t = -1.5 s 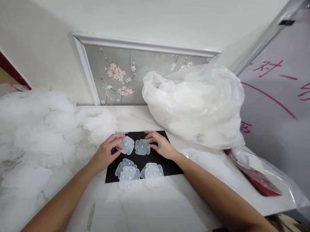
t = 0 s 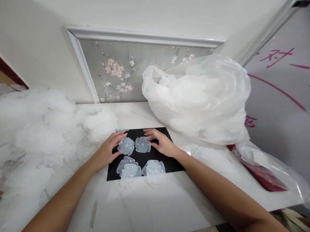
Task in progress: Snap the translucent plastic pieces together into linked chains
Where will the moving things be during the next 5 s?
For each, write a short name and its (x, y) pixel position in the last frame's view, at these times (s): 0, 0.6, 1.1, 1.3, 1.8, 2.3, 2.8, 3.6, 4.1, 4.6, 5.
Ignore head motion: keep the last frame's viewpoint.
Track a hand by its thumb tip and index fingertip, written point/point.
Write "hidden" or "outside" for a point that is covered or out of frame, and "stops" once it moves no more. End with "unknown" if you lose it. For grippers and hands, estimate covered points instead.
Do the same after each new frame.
translucent plastic piece: (126, 146) (126, 146) (126, 145) (122, 145) (126, 153) (128, 172) stops
translucent plastic piece: (143, 145) (143, 145) (141, 143) (142, 142) (149, 150) (155, 174) stops
translucent plastic piece: hidden hidden hidden hidden hidden (108, 136) (120, 137) (129, 145) (130, 145) (130, 145) (125, 140)
translucent plastic piece: hidden hidden hidden hidden hidden hidden (137, 140) (143, 140) (144, 141) (144, 141) (143, 138)
left hand: (124, 150)/(128, 135) (123, 150)/(128, 135) (123, 146)/(123, 148) (121, 138)/(121, 138) (125, 146)/(129, 143) (113, 136)/(115, 131) (119, 144)/(122, 148) (125, 151)/(129, 135) (125, 150)/(128, 132) (125, 150)/(130, 137) (120, 136)/(119, 139)
right hand: (149, 142)/(145, 136) (149, 142)/(144, 137) (146, 144)/(147, 144) (148, 138)/(147, 133) (150, 146)/(148, 143) (132, 138)/(128, 134) (144, 139)/(140, 143) (149, 141)/(145, 133) (151, 141)/(145, 134) (150, 142)/(145, 135) (148, 136)/(148, 135)

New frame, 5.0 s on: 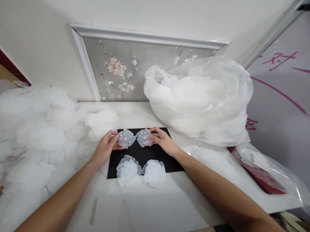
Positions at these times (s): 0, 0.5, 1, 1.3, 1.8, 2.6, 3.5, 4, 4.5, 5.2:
translucent plastic piece: (126, 139) (127, 142) (130, 184) stops
translucent plastic piece: (144, 137) (145, 139) (153, 174) stops
translucent plastic piece: hidden hidden hidden (103, 135) (120, 139) (125, 139) (124, 145) stops
translucent plastic piece: hidden hidden hidden (112, 136) (139, 138) (143, 140) (143, 144) (143, 143) (144, 144) (149, 144)
left hand: (121, 134)/(120, 137) (121, 135)/(124, 137) (117, 141)/(120, 140) (104, 134)/(106, 130) (115, 132)/(120, 135) (120, 138)/(125, 134) (116, 133)/(123, 132) (113, 130)/(124, 131) stops
right hand: (149, 135)/(149, 134) (150, 135)/(148, 132) (142, 149)/(140, 149) (111, 141)/(107, 135) (142, 136)/(139, 137) (150, 130)/(144, 134) (148, 141)/(148, 134) (150, 140)/(149, 133) (150, 141)/(149, 134) (150, 136)/(153, 136)

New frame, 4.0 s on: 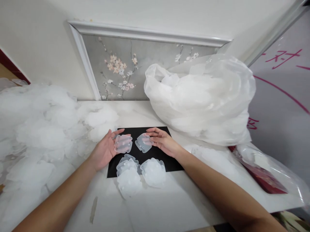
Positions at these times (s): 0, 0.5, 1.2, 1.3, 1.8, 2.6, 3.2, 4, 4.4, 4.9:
translucent plastic piece: (124, 144) (123, 144) (124, 144) (124, 144) (128, 192) stops
translucent plastic piece: (143, 142) (144, 143) (149, 143) (150, 143) (154, 172) stops
translucent plastic piece: hidden hidden hidden hidden hidden (113, 141) (123, 144) (124, 144) (123, 136) (121, 140)
translucent plastic piece: hidden hidden hidden hidden hidden (132, 140) (143, 138) (143, 138) (140, 137) (145, 136)
left hand: (113, 129)/(124, 130) (112, 129)/(123, 130) (111, 130)/(124, 131) (112, 130)/(125, 131) (131, 162)/(138, 161) (114, 137)/(113, 134) (118, 146)/(123, 131) (119, 154)/(124, 127) (124, 141)/(126, 145) (117, 139)/(120, 138)
right hand: (150, 139)/(149, 132) (150, 140)/(149, 134) (150, 135)/(153, 135) (152, 134)/(153, 135) (143, 152)/(144, 152) (136, 139)/(135, 135) (148, 136)/(146, 126) (154, 145)/(142, 132) (146, 138)/(147, 139) (150, 132)/(150, 131)

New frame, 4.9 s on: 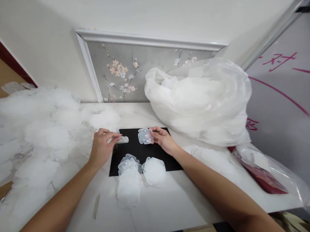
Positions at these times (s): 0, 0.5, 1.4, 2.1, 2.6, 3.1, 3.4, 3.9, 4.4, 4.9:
translucent plastic piece: (123, 139) (128, 149) hidden hidden hidden hidden hidden hidden hidden hidden
translucent plastic piece: (146, 136) (149, 142) hidden hidden hidden hidden hidden hidden hidden hidden
stack of translucent plastic pieces: (129, 180) (129, 180) (131, 187) hidden hidden hidden hidden hidden hidden hidden
stack of translucent plastic pieces: (154, 172) (154, 172) (155, 174) (170, 82) hidden hidden hidden hidden hidden hidden
bunch of translucent plastic pieces: hidden hidden hidden hidden hidden (101, 133) (104, 134) (119, 134) (131, 141) (128, 143)
left hand: (119, 138)/(122, 138) (127, 141)/(129, 142) (132, 185)/(136, 163) (112, 130)/(114, 124) (111, 134)/(113, 133) (87, 130)/(90, 126) (107, 144)/(105, 133) (118, 142)/(119, 135) (125, 146)/(125, 140) (127, 143)/(128, 137)
right hand: (151, 132)/(151, 132) (150, 137)/(149, 136) (157, 182)/(152, 169) (166, 85)/(177, 77) (203, 76)/(209, 68) (193, 63)/(193, 74) (150, 91)/(145, 91) (128, 135)/(117, 130) (143, 146)/(141, 139) (155, 153)/(151, 147)

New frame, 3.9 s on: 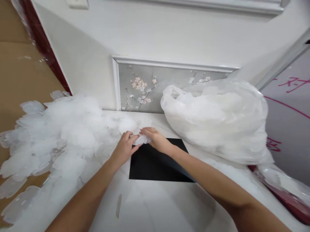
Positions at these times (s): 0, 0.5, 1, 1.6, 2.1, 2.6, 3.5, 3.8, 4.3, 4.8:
bunch of translucent plastic pieces: (139, 139) (150, 146) (152, 146) (154, 143) stops
translucent plastic piece: hidden hidden (149, 152) (154, 157) (154, 159) (155, 159) (155, 160) (159, 162) (156, 162) (155, 163)
translucent plastic piece: hidden hidden (167, 153) (172, 162) (173, 163) (174, 165) (174, 164) (173, 159) (173, 160) (175, 158)
left hand: (139, 146)/(140, 139) (144, 150)/(145, 145) (150, 146)/(148, 141) (153, 150)/(154, 149) (148, 161)/(155, 149) (148, 162)/(157, 149) (151, 163)/(157, 148) (157, 156)/(152, 161) (158, 149)/(158, 155) (156, 150)/(158, 155)
right hand: (147, 140)/(138, 135) (161, 152)/(159, 146) (174, 160)/(170, 153) (181, 160)/(170, 151) (183, 161)/(171, 154) (182, 161)/(171, 156) (178, 162)/(179, 160) (175, 154)/(171, 152) (174, 153)/(169, 153) (180, 153)/(173, 154)

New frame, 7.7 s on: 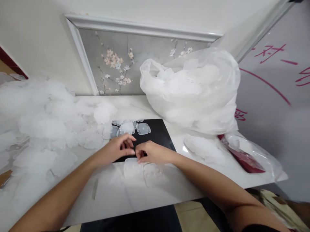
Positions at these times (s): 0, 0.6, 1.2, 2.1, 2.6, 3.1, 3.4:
translucent plastic piece: (134, 169) (130, 148) (131, 173) stops
translucent plastic piece: hidden hidden (126, 129) (126, 136) stops
left hand: (133, 149)/(135, 142) (138, 146)/(136, 136) (138, 152)/(137, 155) (127, 136)/(126, 128) (124, 140)/(128, 127) (122, 145)/(131, 126) (125, 133)/(125, 137)
right hand: (138, 163)/(140, 159) (137, 142)/(138, 138) (145, 134)/(144, 128) (145, 129)/(144, 130) (148, 130)/(144, 126) (149, 138)/(141, 128) (147, 127)/(146, 131)

